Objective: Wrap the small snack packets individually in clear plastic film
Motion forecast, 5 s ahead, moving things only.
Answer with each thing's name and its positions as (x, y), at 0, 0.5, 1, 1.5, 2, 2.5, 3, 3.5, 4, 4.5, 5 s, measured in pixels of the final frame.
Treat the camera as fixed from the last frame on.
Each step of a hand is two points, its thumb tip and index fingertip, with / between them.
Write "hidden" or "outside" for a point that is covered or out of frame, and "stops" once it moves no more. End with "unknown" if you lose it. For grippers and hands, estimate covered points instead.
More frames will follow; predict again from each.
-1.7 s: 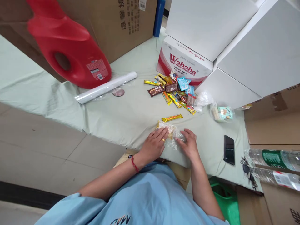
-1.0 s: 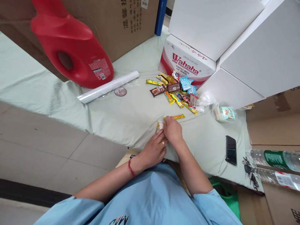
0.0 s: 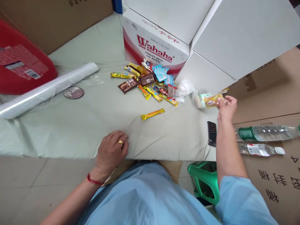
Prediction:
film-wrapped yellow snack packet: (213, 99) (199, 99) (197, 96) (200, 100) stops
clear plastic film sheet: hidden hidden hidden (182, 104) (169, 138) (149, 140) (156, 142) (155, 143) (158, 145) (163, 144) (156, 144)
left hand: (125, 140)/(129, 137) (125, 139)/(129, 136) (125, 139)/(129, 137) (125, 140)/(130, 138) (151, 148)/(152, 141) (147, 138)/(145, 141) (151, 145)/(148, 134) (149, 144)/(151, 144) (144, 148)/(143, 145) (158, 151)/(157, 149) (143, 136)/(140, 138)
right hand: (219, 98)/(222, 94) (199, 93)/(198, 94) (198, 91)/(198, 91) (182, 105)/(182, 107) (173, 139)/(176, 140) (161, 143)/(164, 140) (161, 141)/(161, 143) (160, 145)/(158, 143) (170, 138)/(172, 139) (172, 137)/(171, 140) (167, 144)/(167, 143)

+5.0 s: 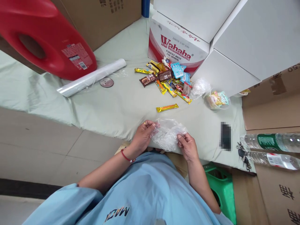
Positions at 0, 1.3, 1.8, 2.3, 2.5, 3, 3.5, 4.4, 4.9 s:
clear plastic film sheet: (167, 134) (163, 132) (163, 126) (163, 127) (166, 126) (169, 121) (166, 127) (168, 130) (171, 126)
left hand: (157, 124)/(154, 126) (148, 123)/(141, 123) (142, 107)/(139, 101) (152, 111)/(150, 115) (159, 117)/(152, 125) (150, 121)/(144, 119) (138, 117)/(143, 109) (148, 119)/(154, 110) (151, 119)/(151, 107)
right hand: (178, 135)/(178, 135) (180, 134)/(177, 133) (184, 128)/(185, 131) (181, 131)/(180, 136) (182, 132)/(181, 137) (193, 124)/(190, 129) (188, 116)/(188, 122) (190, 120)/(189, 126) (198, 121)/(198, 119)

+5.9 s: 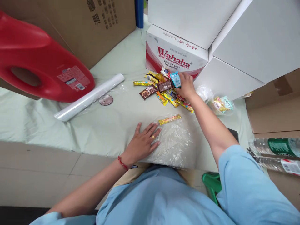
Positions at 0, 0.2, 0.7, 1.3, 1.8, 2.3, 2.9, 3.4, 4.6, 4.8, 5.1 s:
clear plastic film sheet: (173, 142) (174, 142) (174, 142) (175, 144) (173, 144) (174, 142) (173, 140) (171, 144) (168, 137) (171, 140) (173, 140)
red and white snack packet: (165, 72) (165, 72) (166, 73) (184, 110) (175, 143) (182, 145) (176, 140) stops
light blue snack packet: (175, 79) (174, 80) (174, 95) stops
left hand: (159, 142)/(161, 131) (158, 141)/(161, 130) (159, 141)/(161, 131) (159, 147)/(161, 135) (159, 151)/(158, 137) (158, 142)/(164, 133) (159, 144)/(160, 129) (140, 146)/(155, 138) (144, 127)/(143, 125) (157, 136)/(155, 128) (159, 143)/(161, 140)
right hand: (174, 87)/(177, 74) (170, 87)/(170, 77) (170, 74)/(172, 75) (188, 108)/(188, 111) (178, 151)/(172, 136) (187, 150)/(180, 138) (178, 145)/(171, 132) (183, 179)/(185, 154) (192, 137)/(188, 133) (192, 137)/(188, 135) (192, 137)/(188, 129)

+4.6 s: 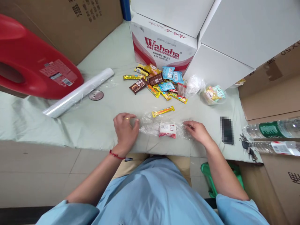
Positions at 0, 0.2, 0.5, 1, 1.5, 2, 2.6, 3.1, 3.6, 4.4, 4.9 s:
clear plastic film sheet: (162, 128) (165, 131) (167, 131) (165, 130) (163, 127) (166, 127) (169, 124) (167, 123) (165, 122) (158, 125) (165, 126)
left hand: (137, 120)/(136, 118) (149, 126)/(148, 120) (152, 134)/(155, 131) (150, 146)/(151, 132) (138, 123)/(139, 124) (154, 135)/(153, 120) (148, 129)/(144, 129) (148, 115)/(149, 112) (152, 134)/(159, 130) (165, 131)/(167, 127) (145, 119)/(140, 113)
right hand: (186, 127)/(183, 124) (186, 127)/(182, 126) (186, 127)/(182, 120) (184, 125)/(182, 123) (182, 127)/(181, 119) (181, 126)/(180, 119) (181, 127)/(180, 120) (185, 123)/(184, 121) (185, 108)/(183, 106) (168, 128)/(166, 132) (170, 134)/(161, 128)

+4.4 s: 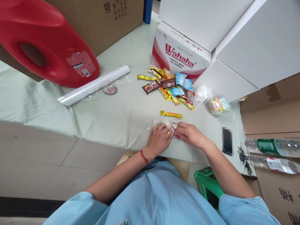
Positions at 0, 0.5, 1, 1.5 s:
clear plastic film sheet: (166, 128) (173, 130) (181, 127) (180, 132)
left hand: (171, 134)/(173, 130) (155, 119)/(150, 114) (180, 136)/(181, 134) (173, 140)/(178, 135)
right hand: (177, 132)/(173, 135) (176, 138)/(167, 130) (175, 142)/(170, 138) (188, 132)/(189, 132)

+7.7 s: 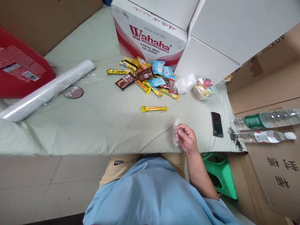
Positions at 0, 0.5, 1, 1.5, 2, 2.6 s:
clear plastic film sheet: (177, 133) (174, 133) (173, 129) (158, 135) (155, 133) (150, 132)
right hand: (178, 131)/(177, 129) (176, 131)/(174, 130) (180, 137)/(181, 141) (174, 142)/(176, 145) (185, 123)/(188, 121) (170, 130)/(170, 131)

